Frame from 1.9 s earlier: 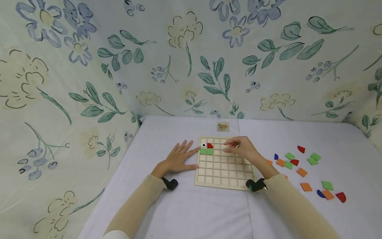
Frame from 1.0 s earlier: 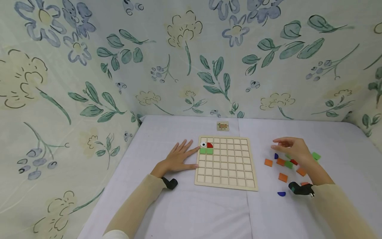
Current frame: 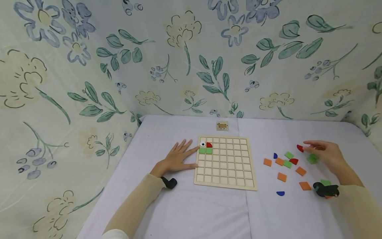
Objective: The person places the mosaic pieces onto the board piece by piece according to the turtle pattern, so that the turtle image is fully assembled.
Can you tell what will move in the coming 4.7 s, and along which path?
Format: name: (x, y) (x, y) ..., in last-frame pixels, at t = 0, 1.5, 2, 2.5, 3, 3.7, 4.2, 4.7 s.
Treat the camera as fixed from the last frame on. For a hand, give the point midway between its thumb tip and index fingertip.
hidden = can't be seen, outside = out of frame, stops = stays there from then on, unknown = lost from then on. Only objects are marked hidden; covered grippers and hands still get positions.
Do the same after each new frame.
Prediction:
red quarter-circle tile: (300, 148) (300, 148) (300, 149) (299, 149) (298, 150) (297, 150) (296, 148) (281, 142)
right hand: (308, 145) (308, 151) (306, 149) (305, 150) (305, 151) (305, 151) (302, 149) (287, 143)

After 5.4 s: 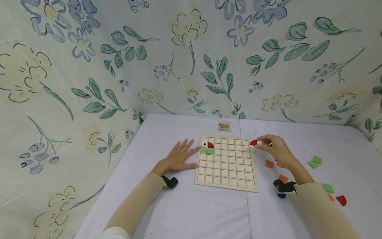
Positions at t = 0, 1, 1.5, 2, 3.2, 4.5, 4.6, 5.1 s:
red quarter-circle tile: (254, 143) (221, 149) (218, 151) stops
right hand: (259, 144) (226, 150) (223, 152) (223, 152) (239, 150) (293, 162) (293, 162) (294, 166)

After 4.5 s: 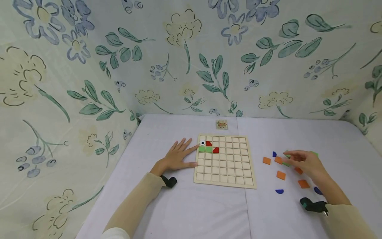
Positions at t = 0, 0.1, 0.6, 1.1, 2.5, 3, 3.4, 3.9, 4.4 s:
green square tile: (286, 163) (286, 163) (286, 163) (287, 162) (277, 154) (256, 149) (240, 146) (227, 148) (222, 150)
right hand: (289, 158) (289, 158) (290, 161) (291, 163) (282, 157) (259, 151) (244, 148) (230, 149) (226, 150)

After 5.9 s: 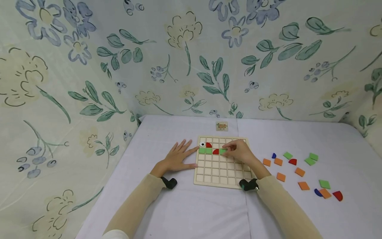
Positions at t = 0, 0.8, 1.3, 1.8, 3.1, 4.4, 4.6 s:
orange square tile: (267, 162) (267, 162) (267, 162) (267, 162) (267, 156) (231, 148) (230, 149)
right hand: (226, 151) (256, 150) (270, 160) (272, 163) (272, 158) (235, 149) (234, 150)

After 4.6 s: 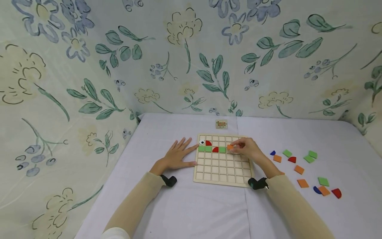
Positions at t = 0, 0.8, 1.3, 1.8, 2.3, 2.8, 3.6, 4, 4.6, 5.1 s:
right hand: (234, 148) (234, 150) (234, 151) (239, 146) (262, 145) (289, 152) (299, 161) (300, 162) (297, 161) (295, 161)

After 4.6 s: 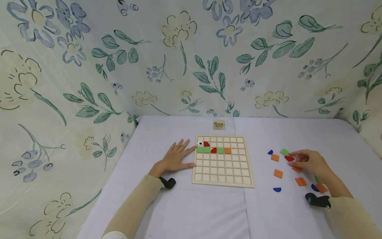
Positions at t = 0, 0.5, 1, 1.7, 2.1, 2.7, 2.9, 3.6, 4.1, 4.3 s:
red quarter-circle tile: (289, 158) (290, 158) (290, 158) (282, 151) (266, 149) (247, 149) (241, 149) (235, 150) stops
right hand: (294, 159) (292, 159) (294, 161) (286, 154) (270, 152) (251, 151) (244, 151) (238, 152) stops

